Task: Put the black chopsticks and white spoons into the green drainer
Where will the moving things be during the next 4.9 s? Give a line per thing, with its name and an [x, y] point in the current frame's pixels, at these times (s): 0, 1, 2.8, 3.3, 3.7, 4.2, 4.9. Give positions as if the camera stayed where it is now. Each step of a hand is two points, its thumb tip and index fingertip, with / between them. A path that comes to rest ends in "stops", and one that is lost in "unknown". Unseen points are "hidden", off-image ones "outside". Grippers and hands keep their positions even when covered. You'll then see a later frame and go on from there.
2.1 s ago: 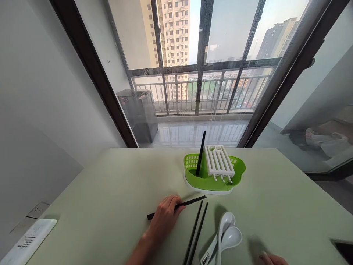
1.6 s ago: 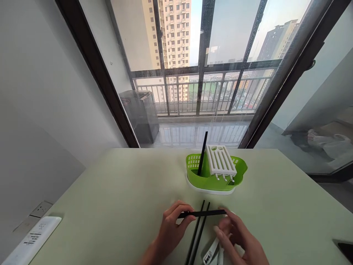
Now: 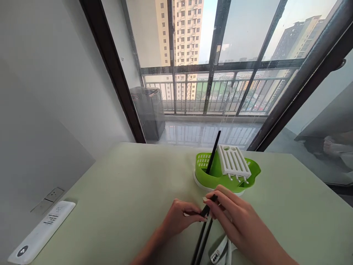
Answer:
pair of black chopsticks: [207, 209] [223, 141] [212, 153] stops
pair of black chopsticks: [202, 237] [202, 237] [205, 235] [195, 236] [192, 218] [195, 218] [204, 208]
left hand: [208, 221]/[204, 219] [184, 185]/[190, 190] [192, 191]/[194, 199] [194, 194]/[195, 200] [201, 207]/[199, 205] [205, 220]/[201, 222] [202, 214]/[207, 218]
right hand: [210, 201]/[209, 211] [234, 124]/[239, 131] [225, 214]/[208, 208] [217, 206]/[212, 209] [217, 201]/[214, 206] [219, 206]/[220, 212] [215, 201]/[210, 211]

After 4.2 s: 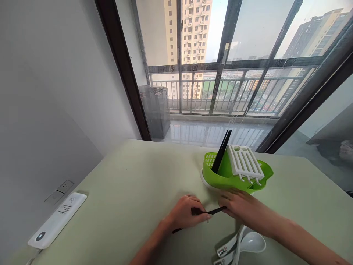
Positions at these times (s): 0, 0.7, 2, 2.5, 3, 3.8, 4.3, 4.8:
pair of black chopsticks: [201, 216] [213, 206] [215, 209] [218, 203] [238, 141] [220, 153] hidden hidden
left hand: [212, 219]/[207, 221] [209, 213]/[214, 217] [215, 221]/[216, 217] [208, 211]/[210, 199] [190, 182]/[195, 185] [191, 182]/[196, 188] [195, 185]/[198, 193] [203, 199]/[203, 207]
right hand: [226, 206]/[227, 212] [225, 200]/[220, 209] [225, 206]/[215, 204] [232, 198]/[230, 200] [247, 132]/[251, 135] [224, 134]/[228, 131] [256, 214]/[255, 212] [267, 244]/[270, 258]

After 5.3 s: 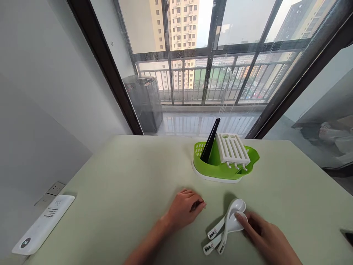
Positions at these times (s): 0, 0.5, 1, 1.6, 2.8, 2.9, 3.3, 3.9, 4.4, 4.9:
white spoon: [227, 231] [222, 230] [199, 226] [193, 232] [215, 153] [213, 155] [212, 162] stops
white spoon: [228, 217] [223, 214] [204, 208] [198, 204] [197, 206] [197, 205] [197, 205] [197, 204] [197, 200] [177, 195]
white spoon: [222, 224] [218, 219] [192, 224] [197, 207] stops
left hand: [204, 204]/[203, 207] [207, 206]/[205, 209] [205, 205]/[204, 195] [199, 201]/[202, 190] [199, 200]/[202, 187] [199, 200]/[202, 188] [200, 200]/[203, 187] [201, 199]/[202, 188] [200, 193]/[200, 185] [183, 179]/[190, 177]
right hand: [237, 217]/[243, 231] [228, 210]/[236, 224] [208, 204]/[215, 217] [206, 212]/[206, 220] [224, 153]/[225, 150] [221, 155]/[220, 154] [219, 162]/[218, 163] [218, 170]/[215, 160] [224, 195]/[217, 190] [207, 202]/[202, 205]

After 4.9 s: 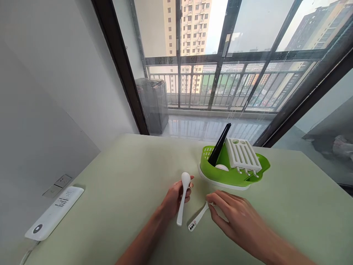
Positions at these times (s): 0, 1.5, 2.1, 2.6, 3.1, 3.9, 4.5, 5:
white spoon: [184, 194] [186, 216] [182, 211] [182, 216] [190, 193] [225, 148] hidden hidden
left hand: [189, 181]/[195, 180] [200, 199]/[206, 224] [197, 193]/[204, 199] [196, 194]/[200, 195] [194, 188]/[204, 201] [184, 176]/[190, 180] [187, 179]/[190, 181] [188, 180]/[190, 182]
right hand: [213, 205]/[209, 208] [220, 216]/[198, 198] [209, 210]/[196, 201] [197, 204]/[191, 201] [211, 191]/[205, 188] [244, 139]/[248, 142] unknown

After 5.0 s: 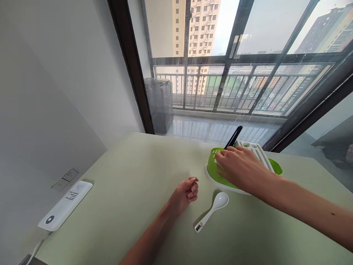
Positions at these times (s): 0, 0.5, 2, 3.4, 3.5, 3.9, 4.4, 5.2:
white spoon: [212, 211] [212, 211] [203, 215] [210, 149] [210, 149] [213, 152] stops
green drainer with white rack: [243, 170] [243, 170] [243, 170] [243, 170] [243, 170] [243, 170] [243, 166] [278, 164]
left hand: [195, 180]/[197, 182] [196, 181]/[198, 183] [210, 196]/[200, 207] [208, 149]/[208, 150] [208, 149]/[208, 150] [199, 160]/[202, 146] [220, 181]/[212, 162] [255, 181]/[238, 157]

